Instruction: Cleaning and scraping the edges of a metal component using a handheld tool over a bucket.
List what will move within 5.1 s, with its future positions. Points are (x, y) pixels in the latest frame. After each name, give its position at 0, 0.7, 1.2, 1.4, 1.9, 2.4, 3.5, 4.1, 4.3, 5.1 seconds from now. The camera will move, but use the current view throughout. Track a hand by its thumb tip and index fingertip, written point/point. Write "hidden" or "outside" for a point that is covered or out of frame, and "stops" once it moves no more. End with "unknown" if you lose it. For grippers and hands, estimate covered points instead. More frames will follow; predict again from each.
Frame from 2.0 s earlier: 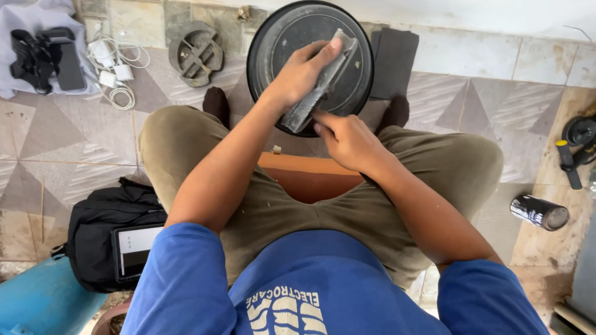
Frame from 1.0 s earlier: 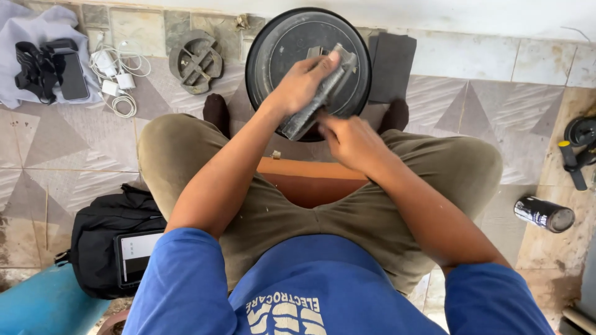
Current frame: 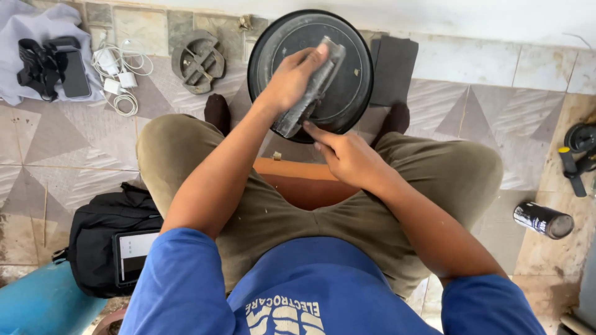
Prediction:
gray cast metal component: (312, 88) (311, 86) (302, 67) (305, 73) (308, 78) (314, 87) (317, 84) (313, 87) (309, 84) (299, 66)
flat metal hand file: (319, 111) (319, 108) (363, 154) (380, 142) (347, 143) (316, 125) (325, 106) (347, 161) (355, 179) (332, 136)
left hand: (323, 47)/(327, 51) (323, 43)/(329, 46) (293, 21)/(322, 30) (303, 31)/(325, 17) (303, 39)/(334, 44) (319, 47)/(338, 54) (321, 41)/(339, 45) (318, 41)/(325, 65) (312, 40)/(310, 47) (279, 35)/(287, 13)
right hand: (319, 146)/(304, 123) (325, 130)/(311, 105) (340, 150)/(329, 124) (363, 130)/(358, 101) (335, 140)/(327, 110) (321, 145)/(307, 122) (326, 126)/(315, 102) (324, 140)/(307, 120) (318, 141)/(308, 120) (321, 132)/(311, 103)

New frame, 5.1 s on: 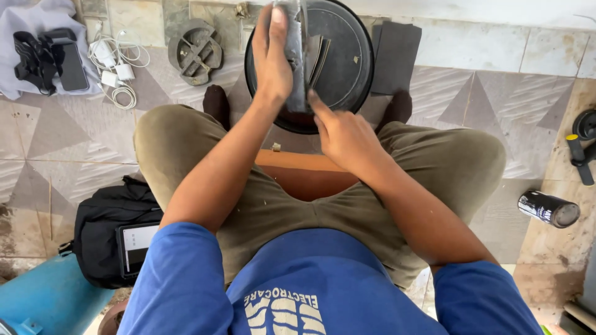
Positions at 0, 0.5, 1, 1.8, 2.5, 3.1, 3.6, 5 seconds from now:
gray cast metal component: (296, 54) (301, 59) (309, 68) (319, 70) (285, 38) (287, 59) (315, 66) (319, 24)
flat metal hand file: (330, 126) (315, 97) (321, 91) (347, 108) (375, 125) (381, 109) (349, 127) (364, 93)
left hand: (274, 20)/outside (283, 22)/(284, 12) (297, 21)/(305, 21) (310, 28)/(330, 37) (229, 12)/(301, 15) (247, 29)/(299, 27) (289, 33)/(317, 31) (260, 25)/(311, 7)
right hand: (319, 122)/(309, 92) (325, 123)/(313, 96) (328, 115)/(314, 90) (324, 118)/(315, 114) (362, 98)/(356, 66) (375, 77)/(368, 55) (317, 96)/(329, 70) (347, 65)/(371, 47)

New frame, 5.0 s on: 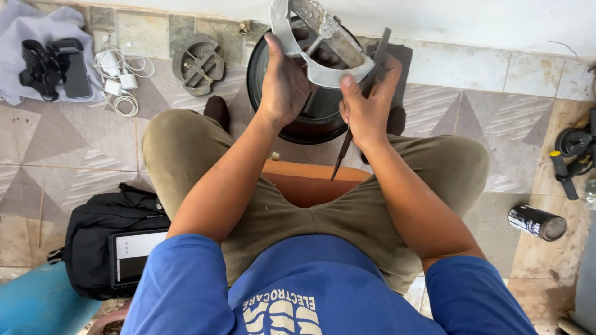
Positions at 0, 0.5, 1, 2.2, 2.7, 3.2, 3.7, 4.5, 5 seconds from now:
gray cast metal component: (321, 39) (315, 38) (307, 63) (323, 79) (317, 87) (331, 90) (329, 94) (327, 86) (319, 79)
flat metal hand file: (361, 102) (369, 140) hidden hidden hidden (332, 107) (333, 113) hidden hidden
left hand: (267, 38)/(313, 25) (265, 18)/(307, 32) (285, 26)/(316, 57) (298, 36)/(326, 58) (292, 32)/(327, 62) (309, 40)/(329, 75) (309, 46)/(338, 72) (303, 37)/(329, 63) (288, 33)/(316, 62)
right hand: (347, 77)/(368, 61) (346, 105)/(351, 112) (321, 130)/(321, 88) (340, 129)/(339, 137) (322, 137)/(336, 150) (332, 119)/(320, 108) (354, 121)/(344, 131) (331, 124)/(338, 140) (338, 116)/(338, 132)

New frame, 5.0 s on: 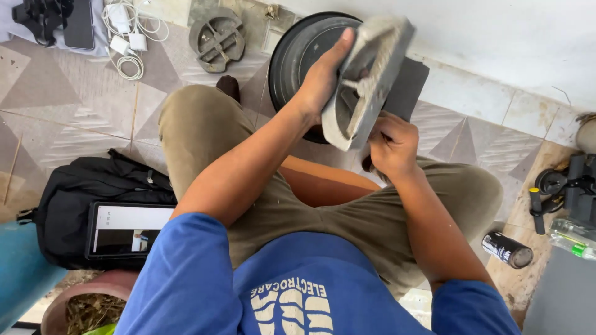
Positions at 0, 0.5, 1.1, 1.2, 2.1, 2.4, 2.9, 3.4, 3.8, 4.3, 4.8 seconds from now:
gray cast metal component: (367, 84) (366, 85) (363, 87) (366, 83) (373, 82) (365, 81) (374, 109) (368, 91) (316, 35) (343, 40) (331, 32)
flat metal hand file: hidden (366, 138) hidden hidden hidden hidden hidden (376, 126) (388, 87) (389, 55) (389, 55)
folded dark sandpaper piece: hidden hidden hidden hidden hidden hidden hidden hidden (338, 81) (354, 77) (377, 71)
left hand: (350, 31)/(366, 65) (354, 28)/(364, 53) (349, 29)/(373, 52) (348, 31)/(374, 51) (359, 26)/(374, 64) (353, 25)/(368, 61) (383, 49)/(392, 90) (372, 28)/(374, 70) outside/(314, 16) outside/(333, 10) outside
right hand: (370, 122)/(366, 138) (361, 139)/(360, 145) (361, 139)/(359, 144) (365, 120)/(367, 141) (371, 118)/(378, 144) (370, 128)/(369, 147) (366, 143)/(362, 153) (367, 134)/(366, 132) (379, 94)/(384, 74) (336, 72)/(356, 73) (378, 55)/(401, 35)

